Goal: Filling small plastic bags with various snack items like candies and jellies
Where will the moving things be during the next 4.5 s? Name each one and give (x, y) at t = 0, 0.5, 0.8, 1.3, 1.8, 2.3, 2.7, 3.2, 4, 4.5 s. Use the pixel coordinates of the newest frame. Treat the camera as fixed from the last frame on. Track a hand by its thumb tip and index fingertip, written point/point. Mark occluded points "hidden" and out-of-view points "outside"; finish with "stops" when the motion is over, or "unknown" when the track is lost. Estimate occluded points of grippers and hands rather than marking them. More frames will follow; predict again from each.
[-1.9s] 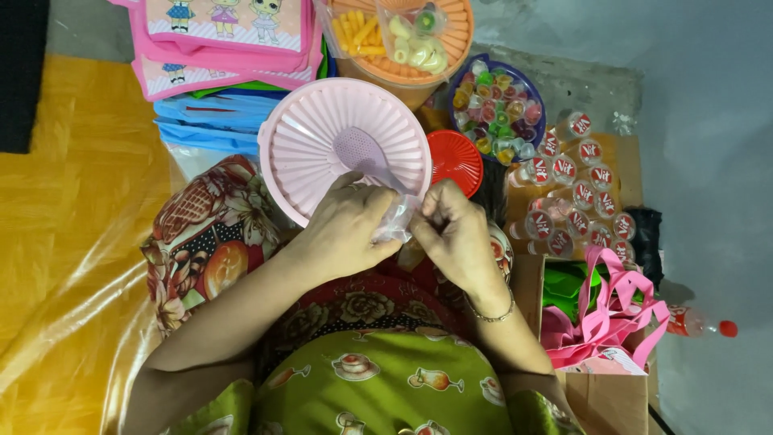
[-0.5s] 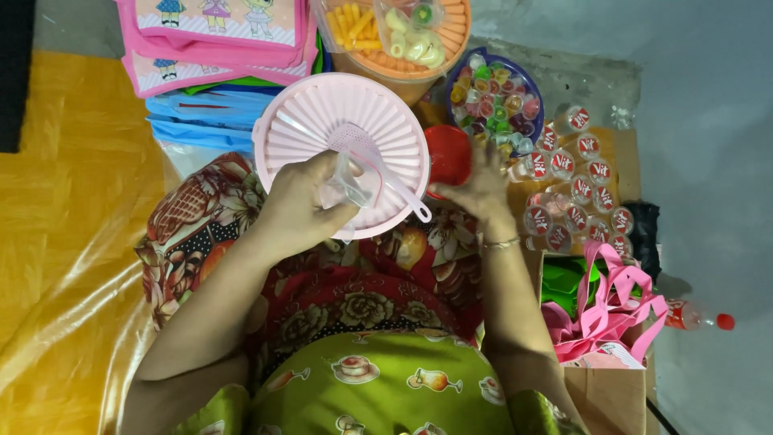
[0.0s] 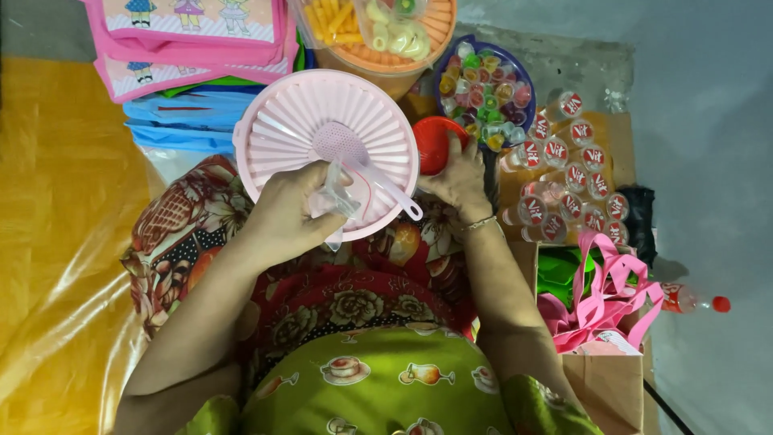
small clear zip bag: (337, 197) (323, 182) (316, 182) (311, 186) (313, 185) (319, 190) (320, 193) (321, 192) (393, 188) (381, 177)
small red round lid: (438, 145) (504, 167) (494, 184) (487, 187) stops
pink plastic rice paddle: (362, 164) (362, 164) (362, 164) (344, 158) (485, 150) (456, 144) (472, 162) (476, 163) (473, 147) (435, 158)
small bunch of round brown cookies: hidden hidden hidden hidden hidden hidden hidden hidden (434, 153) (396, 163)
left hand: (339, 214)/(343, 190) (331, 199)/(333, 173) (324, 199)/(326, 171) (324, 202)/(326, 175) (321, 200)/(325, 177) (326, 204)/(332, 179) (326, 208)/(333, 182) (329, 204)/(333, 179) (395, 208)/(382, 185) (390, 200)/(372, 160)
right hand: (413, 178)/(449, 132) (472, 190)/(538, 149) (474, 198)/(497, 177) (354, 180)/(360, 157) (494, 146)/(496, 141) (459, 147)/(462, 146) (430, 150)/(432, 144) (444, 142)/(438, 148) (455, 153)/(468, 147) (412, 164)/(451, 146)

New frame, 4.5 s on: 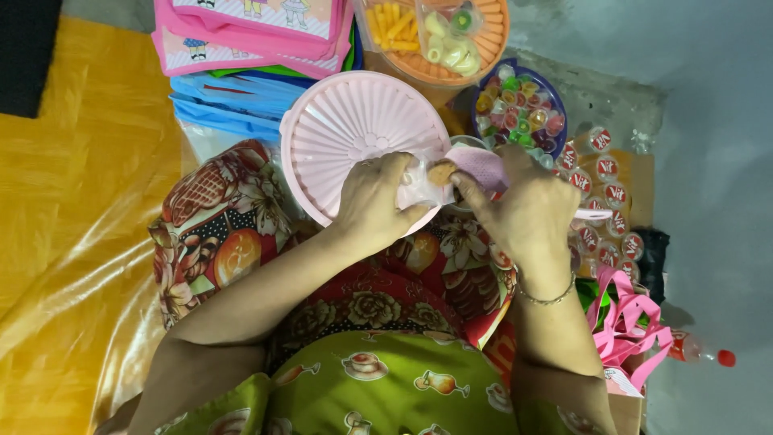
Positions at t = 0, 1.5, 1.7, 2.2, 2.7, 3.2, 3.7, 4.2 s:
small clear zip bag: (419, 184) (437, 201) (428, 206) (426, 210) (423, 199) (416, 178) (395, 176) (397, 179)
pink plastic rice paddle: (493, 174) (514, 179) (488, 184) (490, 181) (491, 184) (489, 182) (508, 177) (515, 182)
small bunch of round brown cookies: (441, 173) (429, 221) (417, 229) (421, 235) (423, 221) (401, 194) (381, 192) (383, 196)
left hand: (424, 207)/(414, 166) (439, 213)/(441, 194) (438, 217)/(440, 200) (426, 219)/(426, 208) (409, 218)/(415, 185) (419, 206)/(406, 153) (396, 188)/(388, 148) (392, 197)/(392, 158)
right hand: (457, 176)/(497, 164) (471, 190)/(491, 148) (456, 200)/(473, 161) (460, 196)/(474, 166) (462, 197)/(481, 169) (432, 193)/(463, 167) (505, 181)/(511, 180) (446, 195)/(471, 169)

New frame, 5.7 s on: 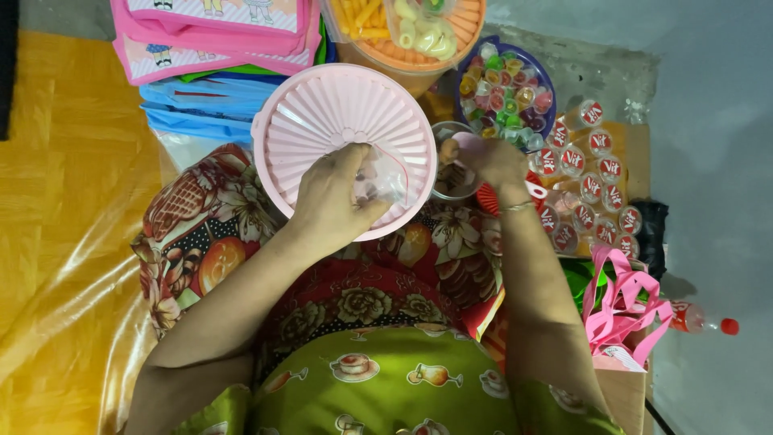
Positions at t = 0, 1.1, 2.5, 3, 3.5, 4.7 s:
small clear zip bag: (382, 179) (403, 176) (382, 164) (358, 146) (368, 154) (361, 156)
small red round lid: (495, 196) (495, 196) (495, 196) (495, 196) (511, 192) (539, 163)
pink plastic rice paddle: (482, 155) (474, 160) (481, 129) (473, 196) hidden (611, 152)
small bunch of round brown cookies: (366, 196) (389, 192) hidden (360, 191) (367, 200) (360, 201)
round brown cookie: (448, 151) (426, 162) hidden hidden hidden hidden
left hand: (379, 201)/(373, 158) (407, 202)/(390, 156) (401, 180)/(378, 156) (373, 157)/(354, 135) (381, 169)/(366, 147) (380, 175)/(362, 154)
right hand: (450, 153)/(472, 163) (441, 171)/(478, 169) (444, 161)/(498, 106) (478, 215)/(478, 201) (536, 197)/(535, 198) (580, 172)/(581, 170)

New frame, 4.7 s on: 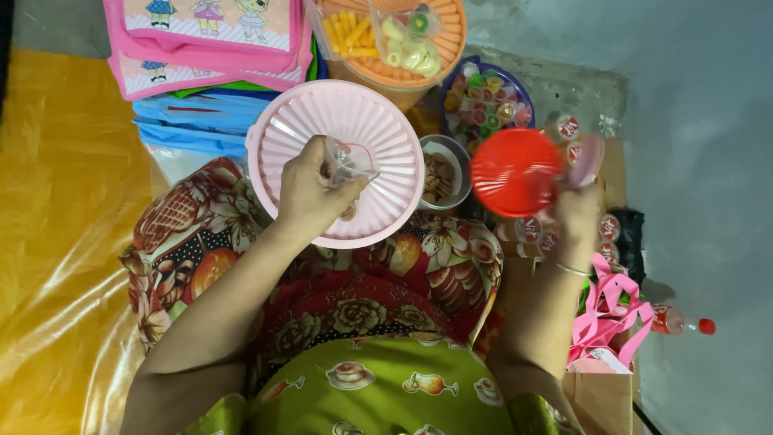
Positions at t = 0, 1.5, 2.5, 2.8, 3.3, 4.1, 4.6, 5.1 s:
small clear zip bag: (349, 167) (361, 182) (391, 214) (387, 213) (408, 201) (422, 192) (406, 205) (399, 206)
small red round lid: (517, 173) (447, 159) (414, 190) stops
pink plastic rice paddle: (585, 163) (439, 163) (413, 188) stops
small bunch of round brown cookies: (348, 210) hidden (393, 242) (385, 243) (394, 245) (393, 215) (401, 227) (396, 226)
round brown cookie: hidden hidden (388, 212) (379, 213) (381, 219) (418, 207) (390, 200) (397, 201)
left hand: (367, 185)/(350, 165) (376, 195)/(357, 171) (379, 259)/(383, 228) (388, 238)/(396, 218) (398, 233)/(405, 207) (400, 228)/(399, 195) (386, 221)/(392, 186) (382, 218)/(389, 190)
right hand: (557, 182)/(558, 180) (429, 177)/(454, 156) (419, 209)/(427, 204) (412, 215)/(416, 189) (413, 217)/(413, 194) (448, 196)/(452, 189) (438, 182)/(436, 181) (427, 188)/(424, 192)

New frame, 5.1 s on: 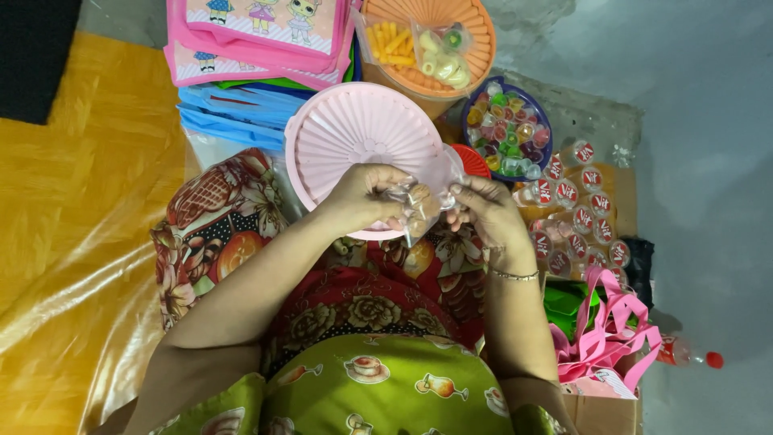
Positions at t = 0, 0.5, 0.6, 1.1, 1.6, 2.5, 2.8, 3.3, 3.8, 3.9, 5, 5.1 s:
small clear zip bag: (423, 202) (419, 205) (421, 207) (420, 213) (418, 212) (415, 220) (411, 213) (414, 215) (421, 219) (422, 215) (434, 204) (434, 205)
small bunch of round brown cookies: (418, 221) (410, 220) (411, 220) (413, 224) (405, 228) (395, 246) (390, 238) (399, 243) (410, 248) (412, 245) (421, 238) (420, 239)
round brown cookie: (422, 197) (419, 197) (422, 196) (421, 203) (423, 211) (416, 216) (412, 204) (415, 208) (416, 214) (415, 213) (436, 226) (435, 227)
left hand: (408, 210)/(415, 185) (410, 199)/(415, 185) (411, 200)/(419, 186) (414, 214)/(423, 193) (415, 207)/(420, 188) (423, 227)/(421, 204) (414, 211)/(412, 197) (414, 226)/(420, 207) (418, 225)/(429, 216) (423, 225)/(424, 226) (427, 213)/(434, 220) (423, 215)/(430, 223)
right hand: (451, 188)/(447, 192) (442, 206)/(441, 200) (438, 207)/(437, 195) (441, 206)/(442, 196) (438, 206)/(441, 199) (432, 214)/(433, 204) (428, 222)/(431, 213) (438, 218)/(446, 216) (448, 195)/(451, 194) (450, 189)/(452, 187) (475, 194)/(480, 196) (475, 197)/(475, 204)

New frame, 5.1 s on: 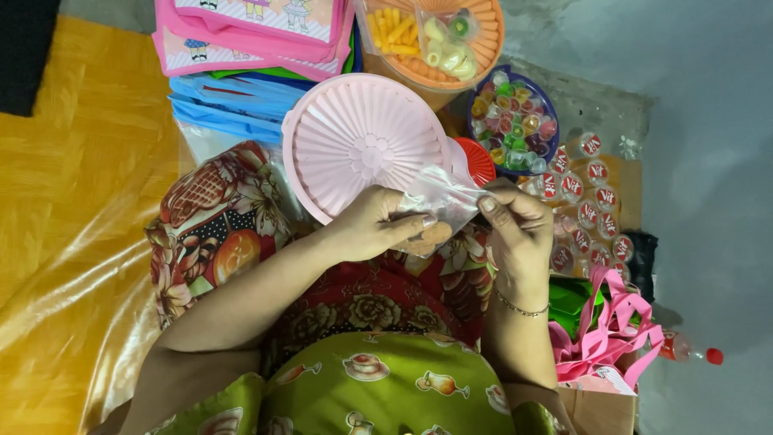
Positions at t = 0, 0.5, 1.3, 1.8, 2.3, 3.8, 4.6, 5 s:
round brown cookie: (438, 231) (439, 232) (441, 232) (436, 223) (435, 226) hidden (434, 217) (436, 214)
left hand: (427, 219)/(434, 227) (428, 221)/(432, 233) (434, 219)/(444, 225) (425, 214)/(424, 228) (427, 215)/(432, 222) (431, 234)/(438, 235) (423, 210)/(425, 218) (427, 209)/(421, 222)
right hand: (481, 200)/(481, 207) (481, 212)/(483, 201) (464, 204)/(464, 201) (455, 199)/(454, 187) (448, 195)/(453, 191) (420, 193)/(432, 205) (456, 181)/(460, 186) (465, 178)/(459, 170)

